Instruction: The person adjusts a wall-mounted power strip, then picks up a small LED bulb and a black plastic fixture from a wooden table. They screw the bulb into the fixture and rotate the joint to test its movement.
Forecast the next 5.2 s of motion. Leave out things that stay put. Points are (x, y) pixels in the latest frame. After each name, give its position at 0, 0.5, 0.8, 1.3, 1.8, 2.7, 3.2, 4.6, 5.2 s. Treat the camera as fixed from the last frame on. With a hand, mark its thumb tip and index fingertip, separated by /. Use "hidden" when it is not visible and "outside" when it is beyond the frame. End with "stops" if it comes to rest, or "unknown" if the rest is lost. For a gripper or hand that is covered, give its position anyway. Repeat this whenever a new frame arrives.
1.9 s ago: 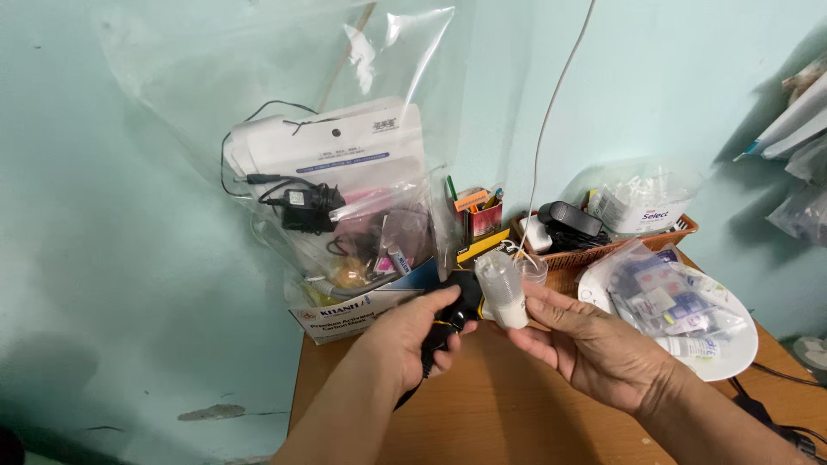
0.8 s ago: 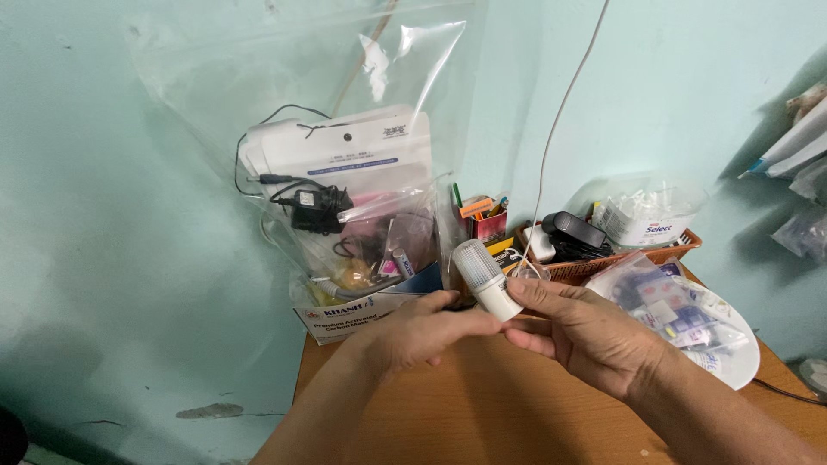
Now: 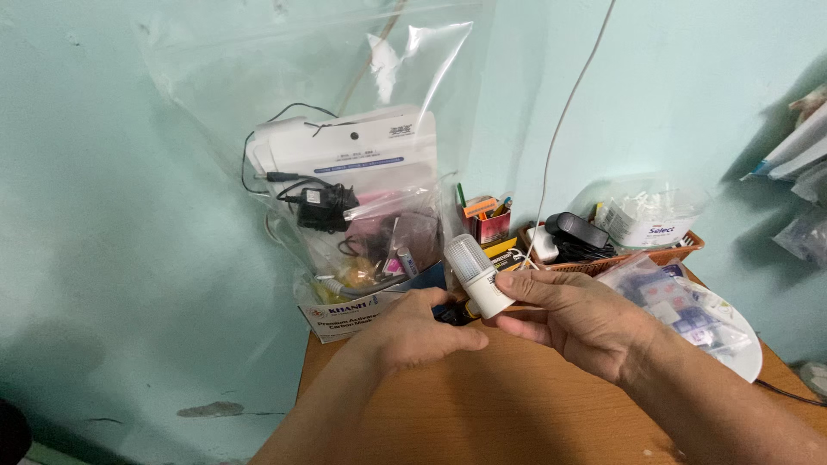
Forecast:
small white LED night-light bulb: (478, 276) (472, 278) (471, 279) (464, 271) (471, 279) (473, 279) (452, 287) (448, 289) (435, 272)
black multi-socket adapter with cord: (455, 311) (450, 314) (447, 313) (444, 306) (451, 319) (456, 328) (459, 335) (448, 337) (418, 318)
left hand: (480, 342)/(452, 310) (484, 350)/(471, 310) (471, 342)/(463, 312) (465, 332)/(459, 308) (464, 349)/(460, 322) (359, 229)/(364, 243) (461, 285)/(470, 299) (427, 379)/(422, 325) (434, 350)/(432, 313)
right hand: (508, 275)/(489, 285) (503, 277)/(488, 286) (508, 272)/(488, 288) (610, 259)/(590, 270) (483, 340)/(468, 307) (475, 345)/(459, 315) (469, 354)/(446, 328) (467, 357)/(441, 325) (483, 278)/(476, 264)

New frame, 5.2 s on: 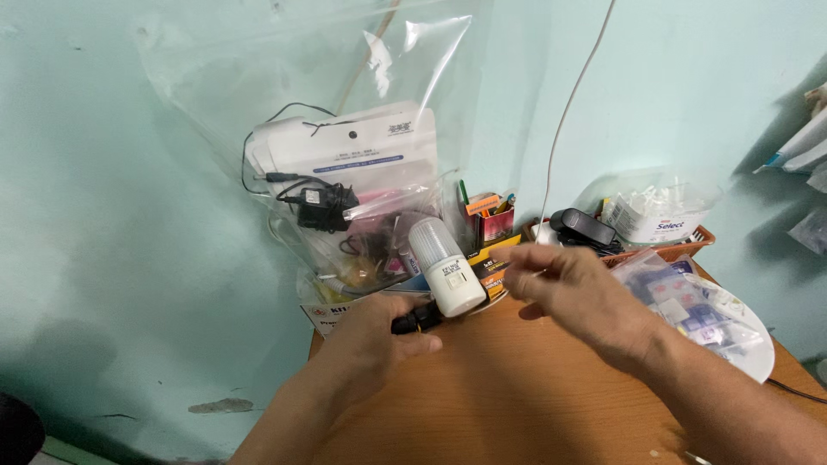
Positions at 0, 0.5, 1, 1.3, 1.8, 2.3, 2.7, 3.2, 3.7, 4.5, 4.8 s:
small white LED night-light bulb: (446, 267) (460, 257) (456, 253) (459, 251) (457, 252) (449, 248) (453, 247) (480, 267) (489, 274) (467, 266) (467, 268)
black multi-socket adapter with cord: (429, 314) (435, 301) (435, 295) (436, 296) (435, 297) (427, 291) (429, 290) (449, 304) (465, 312) (489, 302) (480, 314)
left hand: (445, 345)/(443, 309) (445, 328)/(433, 307) (442, 324)/(433, 307) (443, 324)/(436, 309) (442, 324)/(435, 309) (436, 319)/(430, 300) (438, 321)/(430, 303) (459, 336)/(449, 313) (367, 301)/(315, 235) (481, 274)/(485, 294) (472, 290)/(485, 298)
right hand: (494, 273)/(487, 259) (468, 256)/(461, 281) (484, 255)/(465, 273) (485, 253)/(469, 274) (484, 254)/(465, 279) (489, 262)/(472, 286) (501, 301)/(495, 247) (492, 330)/(469, 296) (494, 329)/(474, 306) (476, 327)/(460, 309) (474, 330)/(460, 306)

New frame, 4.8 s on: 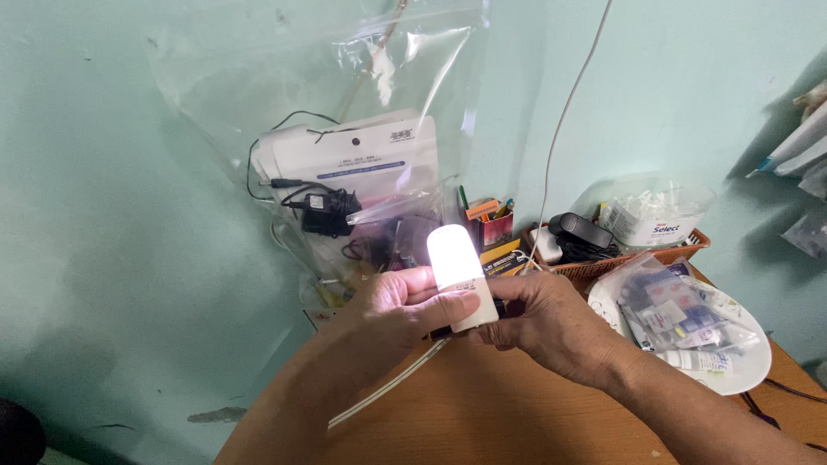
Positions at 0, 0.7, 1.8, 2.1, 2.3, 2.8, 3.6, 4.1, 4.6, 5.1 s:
small white LED night-light bulb: (461, 278) (454, 289) (434, 263) (440, 269) (442, 264) (442, 258) (442, 261) (435, 254) (437, 258) (465, 291)
black multi-socket adapter with cord: (476, 323) (461, 335) (418, 309) (420, 310) (420, 304) (418, 298) (419, 299) (416, 294) (441, 306) (428, 303)
left hand: (467, 299)/(480, 307) (445, 317)/(458, 303) (431, 335)/(420, 309) (431, 336)/(422, 314) (432, 333)/(422, 312) (429, 328)/(422, 305) (428, 329)/(419, 304) (425, 324)/(419, 301) (434, 342)/(435, 327) (433, 335)/(411, 289)
right hand: (469, 339)/(455, 316) (472, 352)/(450, 322) (454, 265)/(447, 271) (454, 278)/(445, 297) (461, 275)/(447, 290) (464, 271)/(446, 283) (471, 264)/(453, 283) (482, 265)/(469, 257) (461, 320)/(437, 283) (493, 283)/(478, 283)

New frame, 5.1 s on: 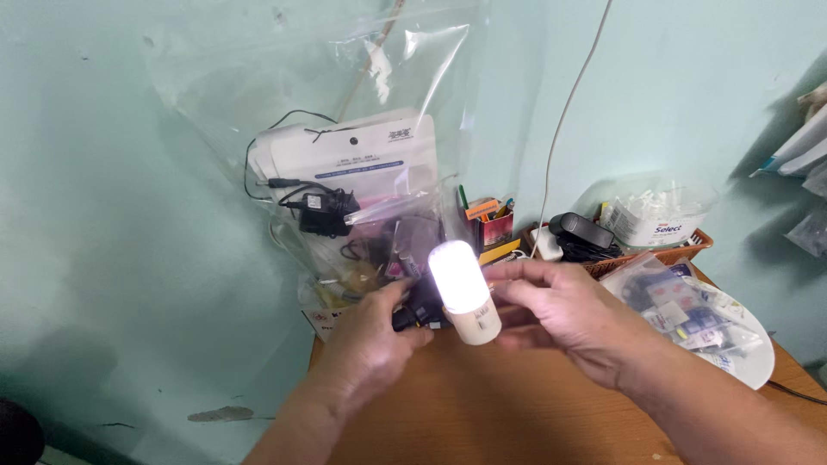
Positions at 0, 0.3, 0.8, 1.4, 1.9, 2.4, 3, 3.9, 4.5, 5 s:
small white LED night-light bulb: (465, 292) (495, 324) (490, 319) (470, 249) (471, 214) (477, 204) (477, 211) (474, 209) (485, 207) (483, 201)
black multi-socket adapter with cord: (428, 304) (448, 314) (446, 317) (429, 266) (436, 244) (443, 242) (451, 261) (463, 270) (477, 277) (483, 265)
left hand: (433, 335)/(410, 289) (450, 350)/(411, 290) (452, 351)/(412, 300) (437, 297)/(423, 266) (433, 272)/(427, 253) (438, 272)/(427, 245) (446, 292)/(410, 303) (440, 291)/(416, 305) (450, 297)/(423, 311) (494, 286)/(475, 162)
right hand: (493, 284)/(478, 284) (521, 313)/(496, 322) (529, 336)/(493, 331) (510, 267)/(481, 274) (514, 237)/(486, 236) (503, 221)/(481, 229) (501, 220)/(488, 245) (513, 196)/(495, 239) (476, 295)/(473, 282) (482, 282)/(472, 282)

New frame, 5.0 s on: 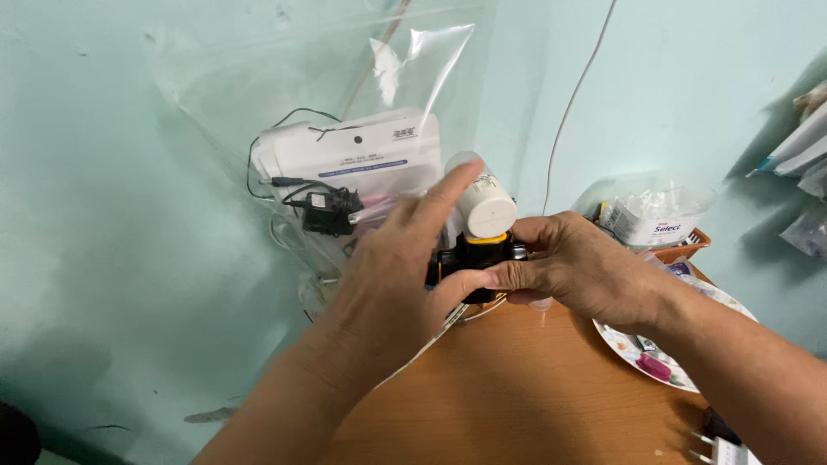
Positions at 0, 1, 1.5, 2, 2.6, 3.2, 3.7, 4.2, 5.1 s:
small white LED night-light bulb: (481, 198) (462, 198) (464, 200) (465, 198) (462, 200) (467, 197) (459, 200) (459, 193) (489, 199)
left hand: (492, 280)/(469, 160) (454, 250)/(465, 178) (453, 249)/(471, 182) (455, 248)/(472, 185) (458, 251)/(467, 187) (452, 260)/(446, 173) (456, 302)/(429, 302) (464, 293)/(439, 300) (479, 302)/(444, 316)
right hand: (481, 277)/(472, 278) (468, 277)/(472, 281) (473, 281)/(468, 271) (474, 278)/(474, 278) (469, 279)/(464, 273) (473, 275)/(469, 272) (469, 282)/(462, 271) (522, 159)/(489, 207) (498, 181)/(487, 217)

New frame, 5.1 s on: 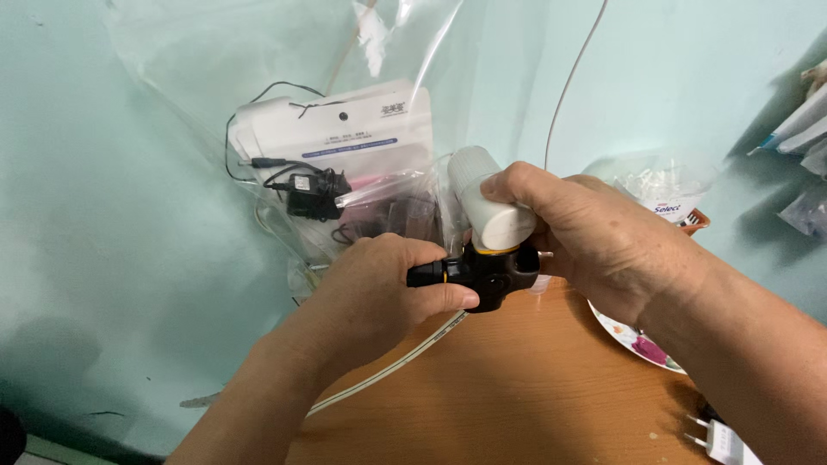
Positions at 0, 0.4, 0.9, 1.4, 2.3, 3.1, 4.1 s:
small white LED night-light bulb: (490, 199) (490, 209) (466, 194) (467, 187) (461, 193) (462, 202) (454, 199)
black multi-socket adapter with cord: (492, 273) (494, 281) (475, 268) (472, 267) (471, 271) stops
left hand: (479, 304)/(443, 318) (475, 313)/(448, 317) (455, 297)/(428, 309) (456, 299)/(428, 307) (467, 248)/(462, 177) (463, 248)/(466, 191) (453, 315)/(438, 296)
right hand: (500, 181)/(487, 218) (495, 187)/(484, 230) (508, 199)/(480, 227) (487, 281)/(470, 265) (479, 281)/(467, 273) (479, 288)/(458, 283) (484, 290)/(458, 270)

